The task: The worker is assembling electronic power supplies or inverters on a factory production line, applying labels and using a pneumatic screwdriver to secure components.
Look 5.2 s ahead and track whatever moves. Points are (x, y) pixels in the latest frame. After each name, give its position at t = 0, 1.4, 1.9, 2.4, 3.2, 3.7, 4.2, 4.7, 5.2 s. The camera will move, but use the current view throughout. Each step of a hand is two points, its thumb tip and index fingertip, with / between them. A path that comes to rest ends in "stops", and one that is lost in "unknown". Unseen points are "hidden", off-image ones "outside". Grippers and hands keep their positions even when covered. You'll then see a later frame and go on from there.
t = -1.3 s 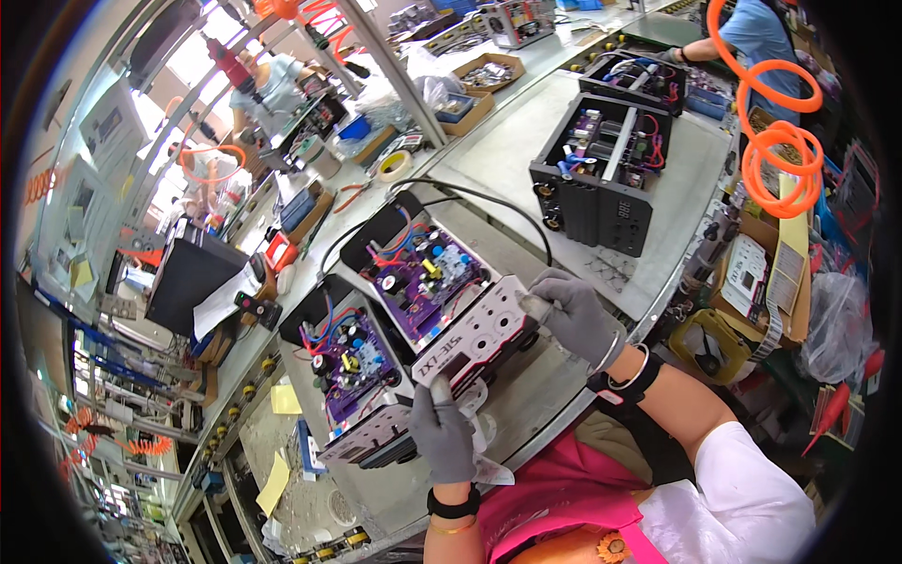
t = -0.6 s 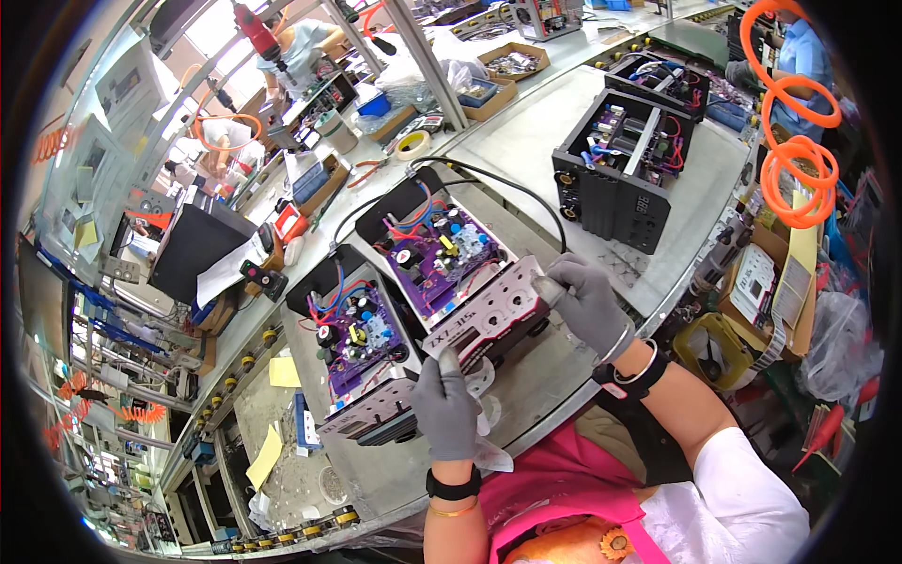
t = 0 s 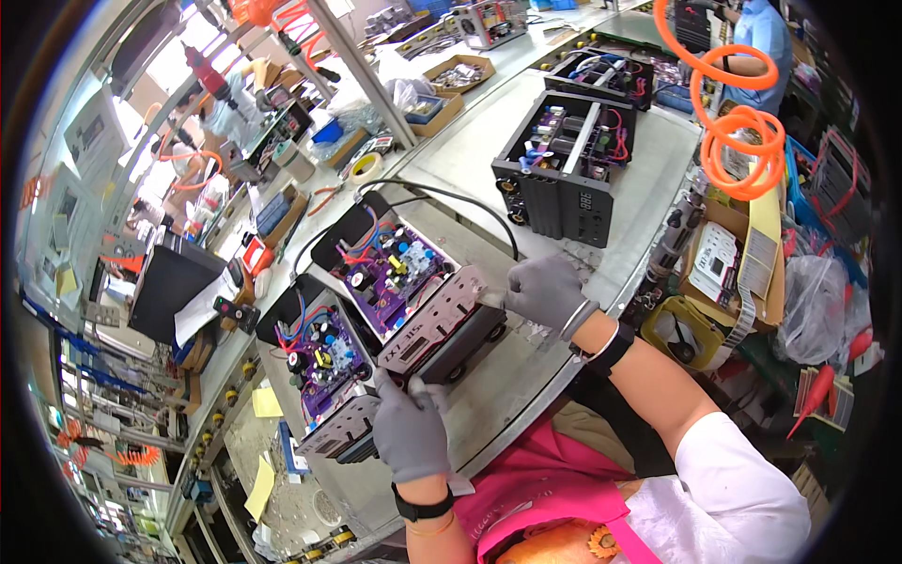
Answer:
white label backing paper: (454, 477) (424, 562) (415, 546) hidden hidden hidden hidden hidden hidden
black control knob: hidden hidden hidden hidden (471, 415) (478, 426) (482, 366) (486, 303) (475, 312)
left hand: (415, 377)/(393, 374) (385, 550)/(394, 542) outside/(378, 555) (397, 541)/(420, 533) (452, 435)/(481, 429) (465, 417)/(492, 420) (453, 409)/(464, 394) (468, 399)/(442, 380) (461, 380)/(419, 365)

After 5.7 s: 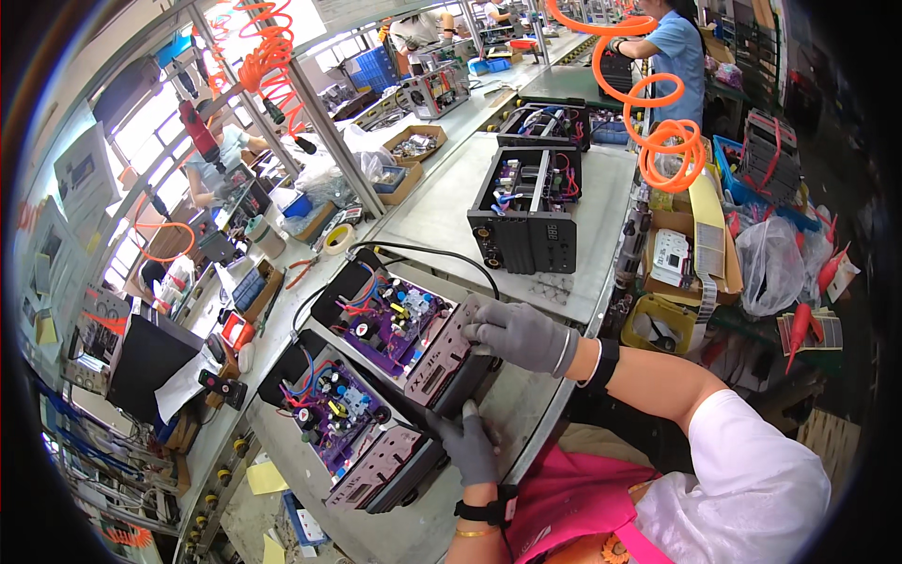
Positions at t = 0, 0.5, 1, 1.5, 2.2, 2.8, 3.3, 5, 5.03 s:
black control knob: hidden hidden hidden hidden (519, 447) (522, 450) (485, 353) (459, 350) (459, 351)
left hand: (471, 404)/(428, 407) (463, 406)/(436, 401) (462, 403)/(436, 391) (510, 418)/(503, 398) (504, 454)/(527, 426) (509, 454)/(516, 453) (486, 434)/(456, 420) (456, 455)/(473, 443) (453, 455)/(474, 442)
right hand: (478, 344)/(472, 336) (472, 349)/(467, 337) (453, 346)/(448, 311) (451, 344)/(450, 303) (528, 458)/(498, 431) (524, 461)/(494, 438) (494, 366)/(480, 349) (462, 358)/(444, 314) (462, 358)/(444, 314)

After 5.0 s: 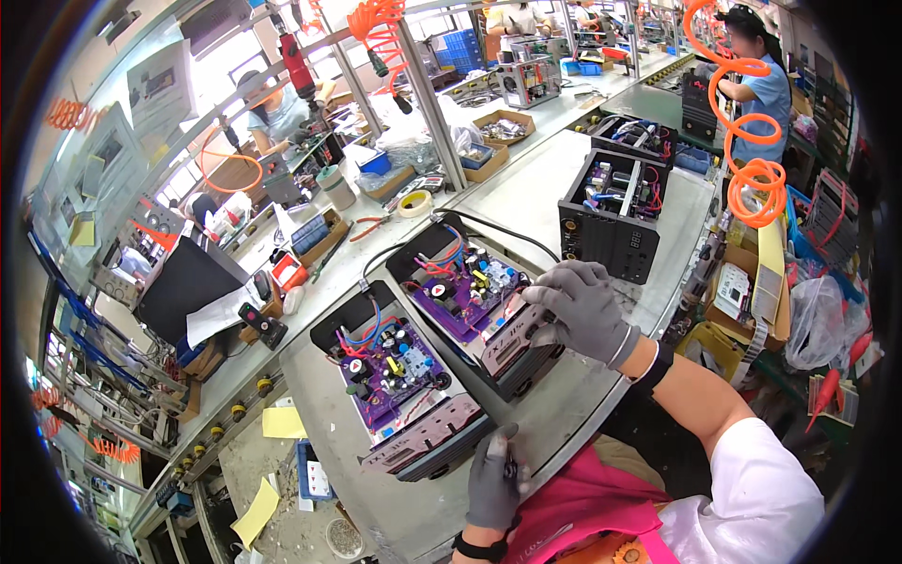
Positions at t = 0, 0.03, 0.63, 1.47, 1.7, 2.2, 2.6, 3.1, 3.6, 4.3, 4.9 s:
black control knob: hidden hidden (506, 487) (450, 432) (450, 435) (451, 427) (453, 427) (451, 432) (450, 429) (450, 429) hidden
black control knob: hidden hidden hidden hidden hidden hidden hidden hidden (482, 480) (496, 444) (440, 442)
left hand: (503, 437)/(518, 428) (499, 436)/(519, 428) (471, 478)/(508, 450) (460, 470)/(465, 454) (460, 468)/(463, 453) (488, 461)/(475, 443) (486, 462)/(473, 445) (492, 454)/(481, 440) (451, 466)/(478, 450) (449, 477)/(477, 459) (468, 469)/(474, 449)
right hand: (534, 340)/(530, 292) (534, 340)/(529, 292) (517, 497)/(482, 481) (463, 434)/(448, 423) (461, 433)/(449, 424) (465, 436)/(465, 430) (456, 432)/(463, 424) (468, 419)/(457, 373) (479, 418)/(462, 378) (491, 456)/(478, 443) (447, 447)/(437, 436)

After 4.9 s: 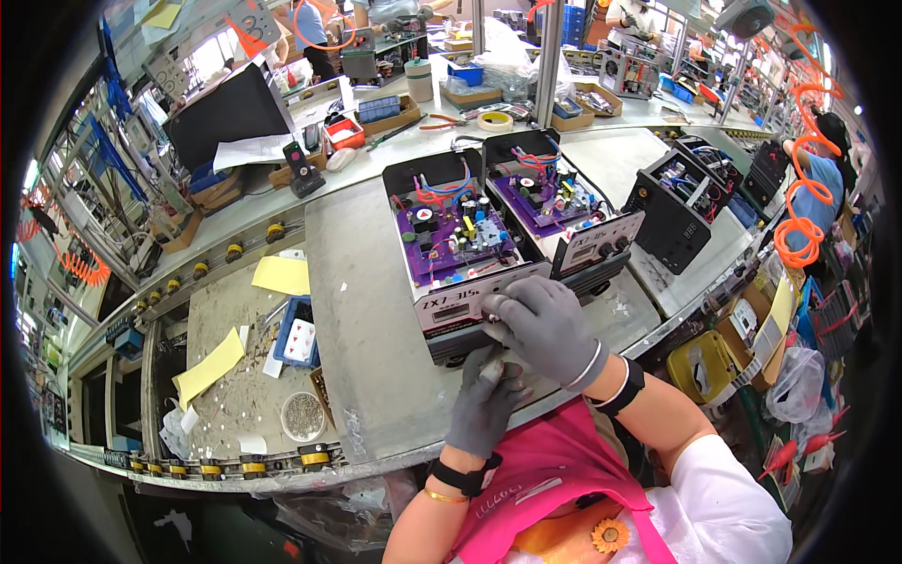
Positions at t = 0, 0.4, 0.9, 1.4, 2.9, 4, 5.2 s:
open welder with white label: (557, 204) (557, 204) (557, 204) (557, 204) (375, 276) (311, 308) (303, 291)
open welder with white label: (461, 250) (461, 250) (461, 250) (461, 250) (283, 289) (217, 312) (207, 314)
gray pallet board: (465, 310) (465, 310) (465, 310) (465, 310) (439, 294) (336, 304) (317, 343)
black power cords: (594, 169) (594, 169) (594, 169) (594, 169) (594, 169) (485, 263) (348, 342)
left hand: (491, 366)/(498, 350) (502, 365)/(500, 347) (509, 364)/(499, 349) (510, 366)/(499, 346) (430, 417)/(417, 404) (469, 398)/(451, 367) (331, 443)/(309, 438)
right hand: (495, 326)/(494, 308) (495, 323)/(494, 308) (490, 326)/(488, 308) (490, 316)/(498, 262) (434, 381)/(420, 352) (517, 162)/(513, 154) (476, 370)/(468, 364)

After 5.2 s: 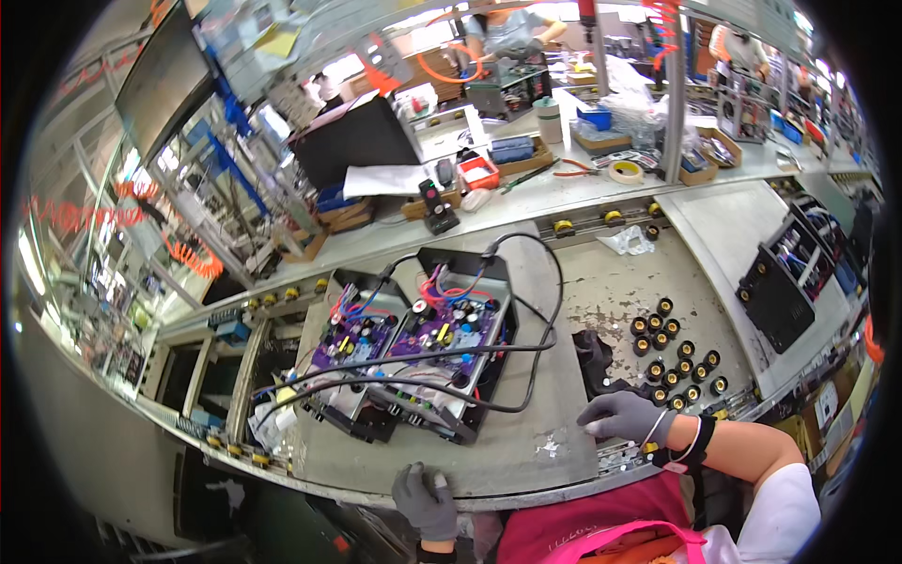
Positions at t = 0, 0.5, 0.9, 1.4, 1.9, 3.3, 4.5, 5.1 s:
open welder with white label: (448, 343) (375, 360) (206, 381) (206, 381) (206, 381) hidden hidden hidden
open welder with white label: (350, 352) (301, 368) (182, 381) (182, 381) (182, 381) hidden hidden hidden
gray pallet board: (451, 388) (376, 406) (219, 395) (219, 395) (219, 395) hidden hidden hidden
open black welder chassis: (785, 286) (785, 286) (785, 286) (785, 286) (783, 292) (626, 357) (602, 413) (623, 407)
open black welder chassis: (825, 240) hidden hidden hidden hidden (738, 279) (730, 285) (691, 264)
off-white pallet board: (761, 275) (761, 275) (761, 275) (749, 266) (744, 258) (616, 325) (585, 338) (585, 338)
left hand: (440, 475)/(420, 467) (471, 475)/(457, 472) (467, 472)/(449, 465) (522, 456)/(505, 444) (558, 464)/(552, 452) (548, 431)/(520, 400) (562, 444)/(550, 438) (605, 446)/(591, 437)
right hand: (591, 432)/(584, 424) (533, 451)/(517, 436) (465, 468)/(438, 449) (760, 330)/(762, 306) (741, 311)/(744, 297) (730, 265)/(739, 240) (732, 450)/(726, 438) (673, 252)/(665, 247)

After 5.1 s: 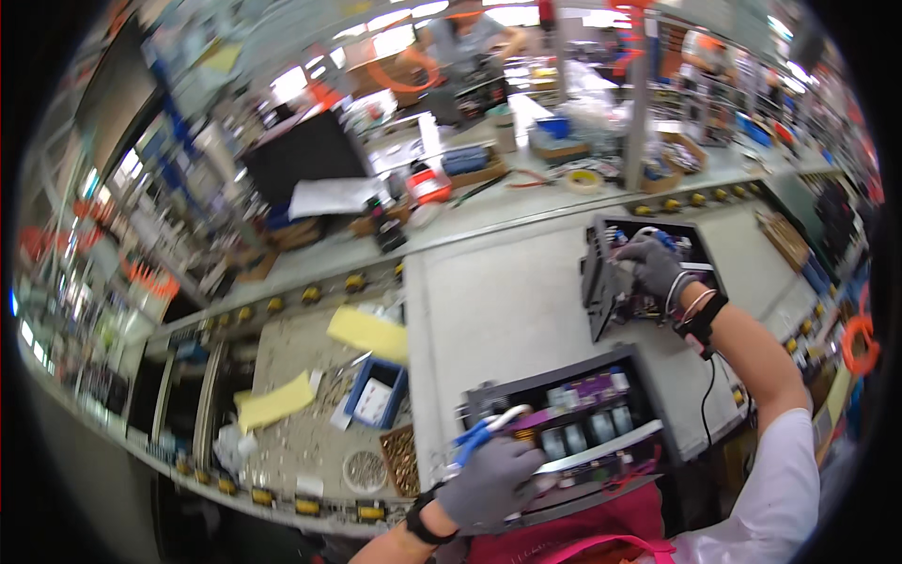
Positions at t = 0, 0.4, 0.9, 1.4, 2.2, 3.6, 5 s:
open black welder chassis: (571, 437) (605, 418) stops
open black welder chassis: (648, 278) (568, 294) stops
pneumatic screwdriver: hidden hidden hidden (828, 418) (802, 373) (735, 527) (834, 294)
handful of brass screws: hidden hidden hidden hidden (400, 445) (570, 542) (740, 315)
blue-sleeved terminal cable: (608, 251) (608, 251) (608, 251) (608, 251) (608, 251) (608, 251) (617, 320)
left hand: (549, 480)/(534, 472) (604, 477)/(600, 451) (420, 467)/(408, 445) (407, 449)/(406, 442) (394, 431)/(405, 427) (555, 532)/(564, 537) (635, 332)/(608, 346)
right hand: (628, 266)/(619, 260) (549, 290)/(539, 286) (702, 339)/(685, 306) (835, 385)/(846, 369) (796, 357)/(808, 351) (684, 563)/(710, 499) (841, 292)/(821, 200)

